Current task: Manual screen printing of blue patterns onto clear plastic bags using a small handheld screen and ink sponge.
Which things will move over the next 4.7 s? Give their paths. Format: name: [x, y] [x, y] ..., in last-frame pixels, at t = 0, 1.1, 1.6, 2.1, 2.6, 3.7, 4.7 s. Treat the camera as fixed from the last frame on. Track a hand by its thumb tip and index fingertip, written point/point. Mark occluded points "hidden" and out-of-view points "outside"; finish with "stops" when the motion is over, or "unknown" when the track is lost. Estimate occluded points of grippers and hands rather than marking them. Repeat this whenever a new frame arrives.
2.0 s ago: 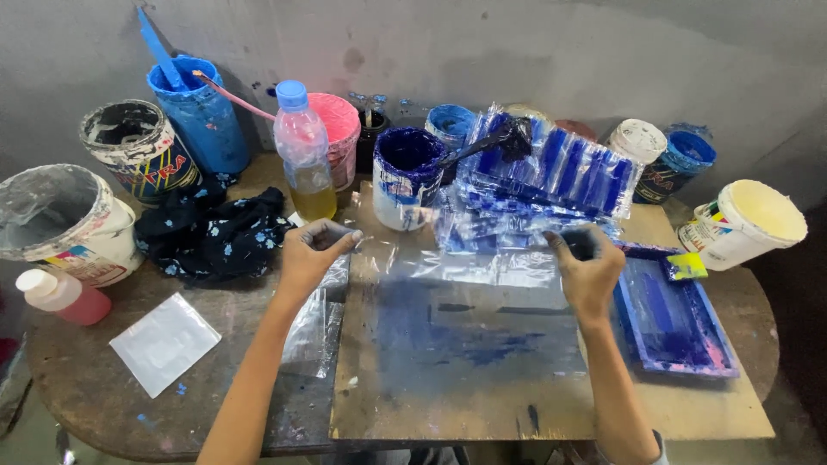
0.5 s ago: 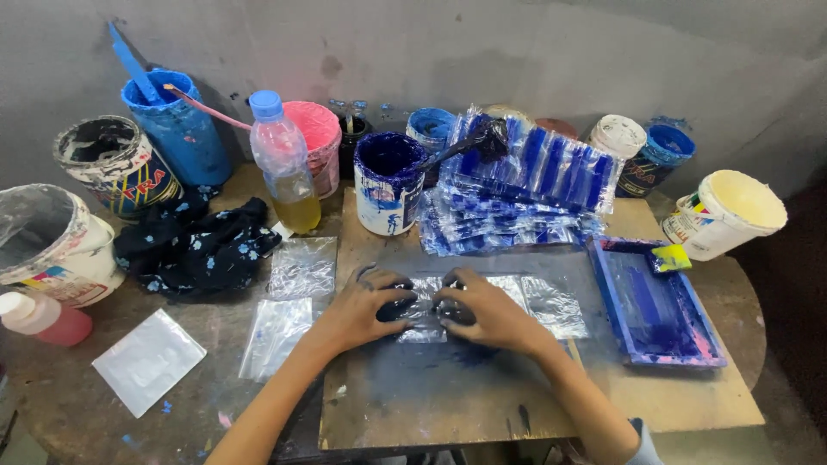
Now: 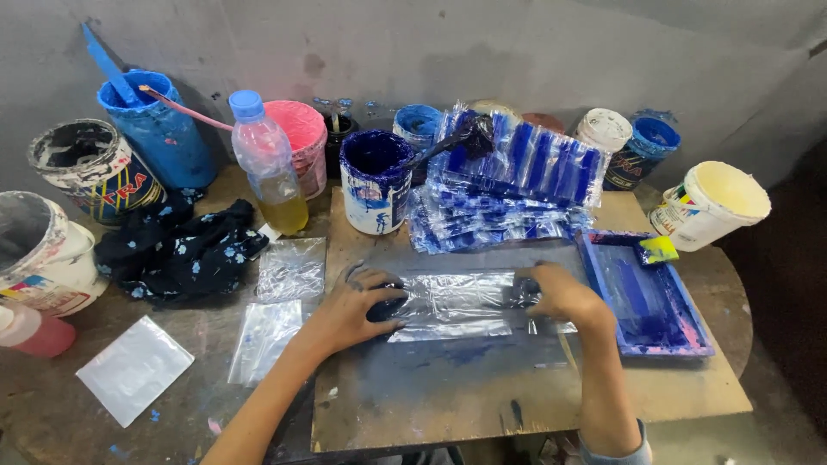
clear plastic bag strip: [468, 305] [478, 306] [478, 304] [479, 304] [515, 300] stops
blue screen printing frame: [642, 293] [642, 293] [641, 296] [647, 297] [509, 333] [397, 325] [399, 324]
yellow ink sponge: [656, 251] [656, 251] [656, 251] [668, 253] [526, 266] [429, 265] [429, 265]
left hand: [399, 323]/[405, 298] [396, 293]/[402, 284] [391, 287]/[393, 282] [386, 289]/[390, 278] [378, 278]/[381, 270] [348, 264]/[345, 247] [353, 257]/[348, 236]
right hand: [524, 312]/[516, 278] [675, 288]/[673, 257] [669, 280]/[670, 272] [680, 285]/[681, 281] [528, 304]/[546, 301] [428, 301]/[441, 297] [438, 273]/[446, 261]

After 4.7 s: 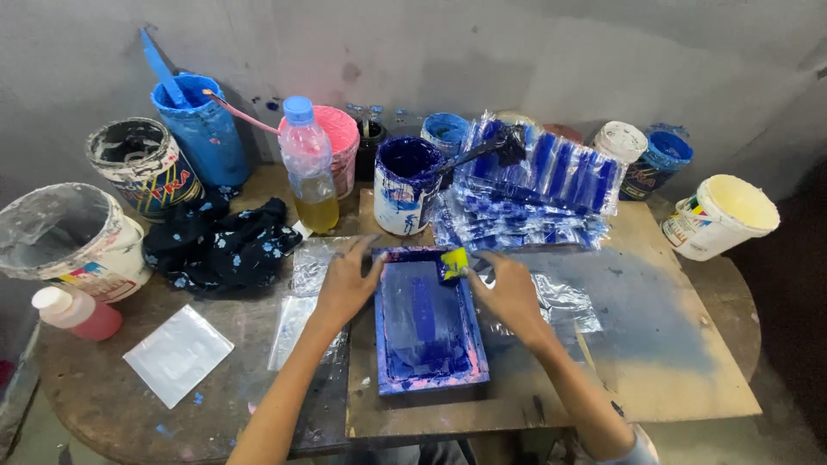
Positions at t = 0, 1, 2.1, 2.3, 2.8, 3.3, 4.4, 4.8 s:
yellow ink sponge: [454, 265] [417, 257] [423, 309] [427, 324] [428, 331] [416, 260] [431, 323] [425, 299]
left hand: [384, 255]/[378, 236] [397, 262]/[398, 247] stops
right hand: [463, 273]/[470, 262] [428, 261]/[425, 251] [447, 315]/[431, 306] [441, 335]/[433, 315] [443, 334]/[437, 326] [432, 261]/[427, 260] [444, 335]/[440, 324] [435, 303]/[435, 297]

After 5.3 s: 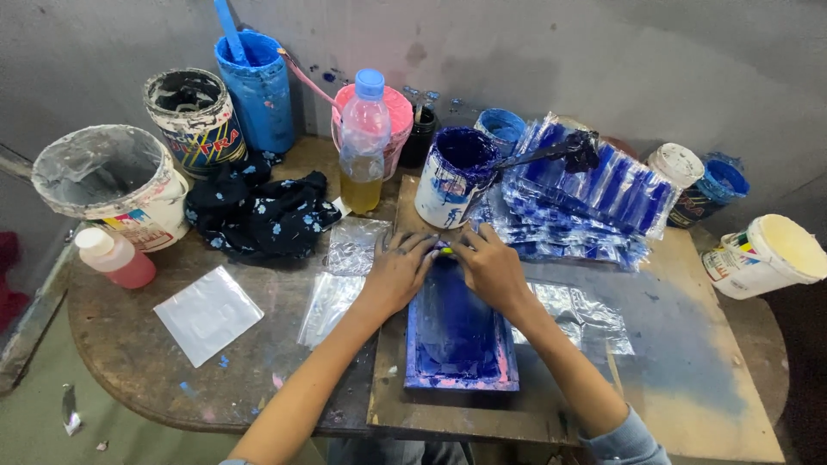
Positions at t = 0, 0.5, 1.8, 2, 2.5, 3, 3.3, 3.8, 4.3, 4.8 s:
yellow ink sponge: [446, 251] [445, 272] [495, 258] [499, 262] [496, 271] stops
left hand: [435, 254]/[436, 243] [435, 252]/[435, 243] [433, 240]/[428, 216] [418, 239]/[400, 227] [429, 252]/[399, 274] [431, 268]/[406, 263] [436, 273]/[410, 255] [435, 273]/[403, 264] [431, 269]/[401, 278] [428, 270]/[404, 245]
right hand: [458, 253]/[454, 250] [463, 277]/[454, 275] [499, 259]/[504, 239] [506, 260]/[512, 241] [501, 265]/[503, 251] [505, 260]/[503, 250] [527, 257]/[511, 245] [511, 269]/[511, 249] [509, 284]/[506, 247] [513, 280]/[509, 245]

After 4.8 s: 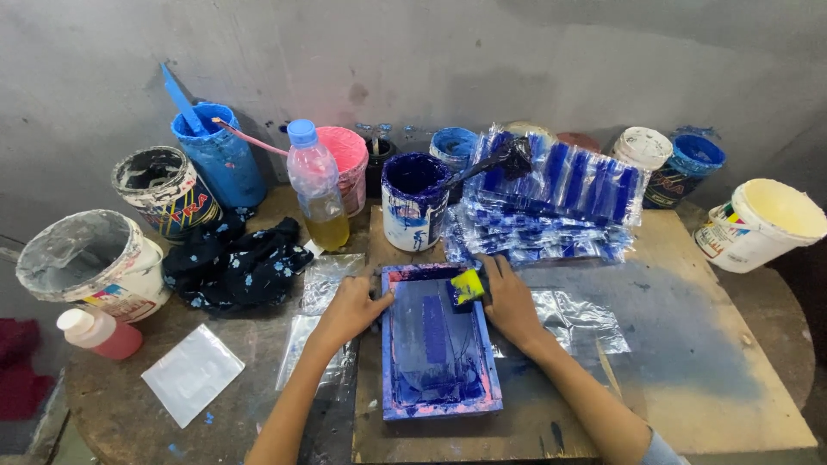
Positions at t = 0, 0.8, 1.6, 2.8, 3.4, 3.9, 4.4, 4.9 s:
blue screen printing frame: [438, 338] [437, 338] [437, 338] [436, 337] [436, 338] [435, 337] [434, 337] [399, 329]
yellow ink sponge: [467, 285] [467, 285] [467, 285] [467, 285] [467, 285] [467, 285] [467, 285] [440, 267]
left hand: [397, 295]/[375, 273] [397, 295]/[375, 276] [400, 294]/[379, 271] [395, 296]/[375, 273] [396, 297]/[376, 272] [397, 294]/[377, 292] [395, 298]/[377, 273] [362, 280]/[351, 257]

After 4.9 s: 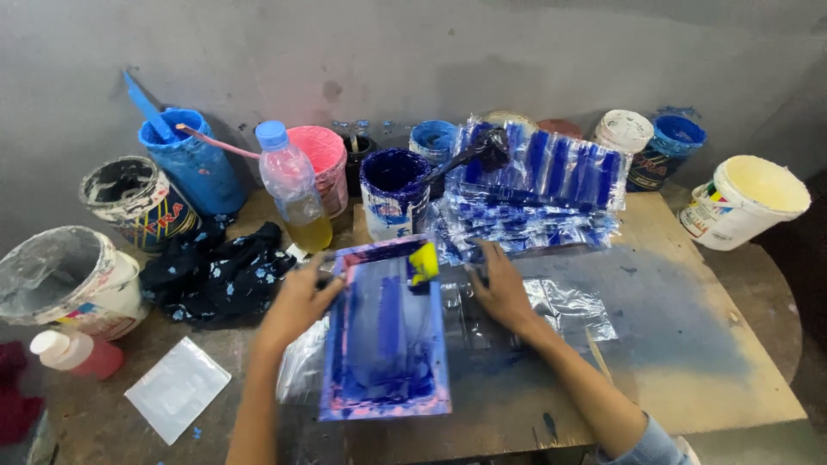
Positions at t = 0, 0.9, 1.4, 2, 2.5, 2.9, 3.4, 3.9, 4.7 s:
clear plastic bag strip: [538, 309] [500, 308] [495, 308] [489, 310] [543, 304] stops
blue screen printing frame: [385, 328] [347, 322] [380, 320] [340, 311] [411, 329] [428, 332] stops
yellow ink sponge: [423, 264] [381, 261] [412, 261] [371, 245] [441, 273] [452, 282] stops
left hand: [344, 281]/[332, 258] [304, 273]/[297, 257] [338, 275]/[332, 259] [287, 263]/[285, 245] [369, 281]/[351, 260] [380, 285]/[368, 269] [383, 290]/[366, 266] [386, 287]/[368, 308] [389, 288]/[370, 304]
right hand: [468, 272]/[469, 243] [444, 331]/[436, 299] [448, 290]/[443, 260] [435, 329]/[431, 292] [461, 266]/[445, 244] [463, 266]/[457, 253] [461, 269]/[462, 256] stops

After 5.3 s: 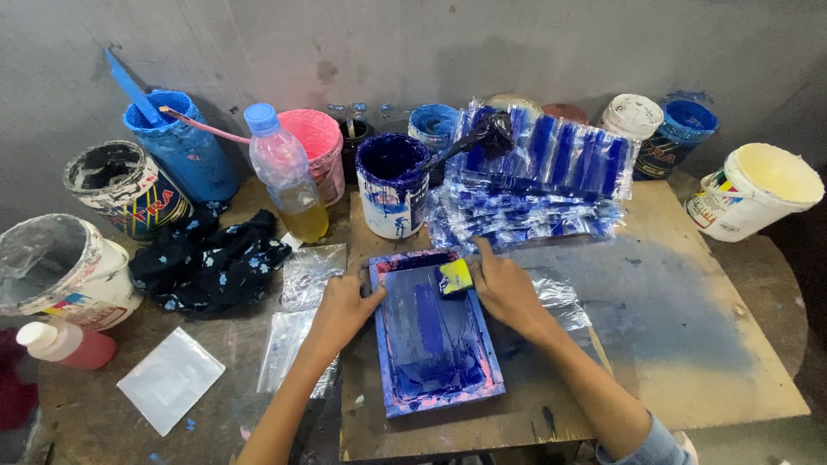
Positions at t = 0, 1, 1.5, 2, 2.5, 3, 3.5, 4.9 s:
clear plastic bag strip: [552, 302] [552, 302] [490, 305] [521, 307] [549, 306] stops
blue screen printing frame: [433, 331] [426, 330] [336, 304] [372, 316] [430, 328] [433, 331] stops
yellow ink sponge: [454, 276] [452, 276] [361, 226] [405, 248] [453, 277] stops
left hand: [389, 286]/[364, 280] [386, 281]/[364, 262] [284, 256]/[283, 233] [323, 269]/[320, 248] [386, 281]/[369, 278] [390, 286]/[367, 309] [392, 286]/[368, 310] [388, 289]/[365, 303]
right hand: [467, 262]/[472, 247] [477, 249]/[498, 241] [457, 310]/[447, 264] [441, 293]/[441, 264] [464, 258]/[459, 246] [460, 262]/[465, 252] [459, 265]/[464, 254] [452, 271]/[463, 254]

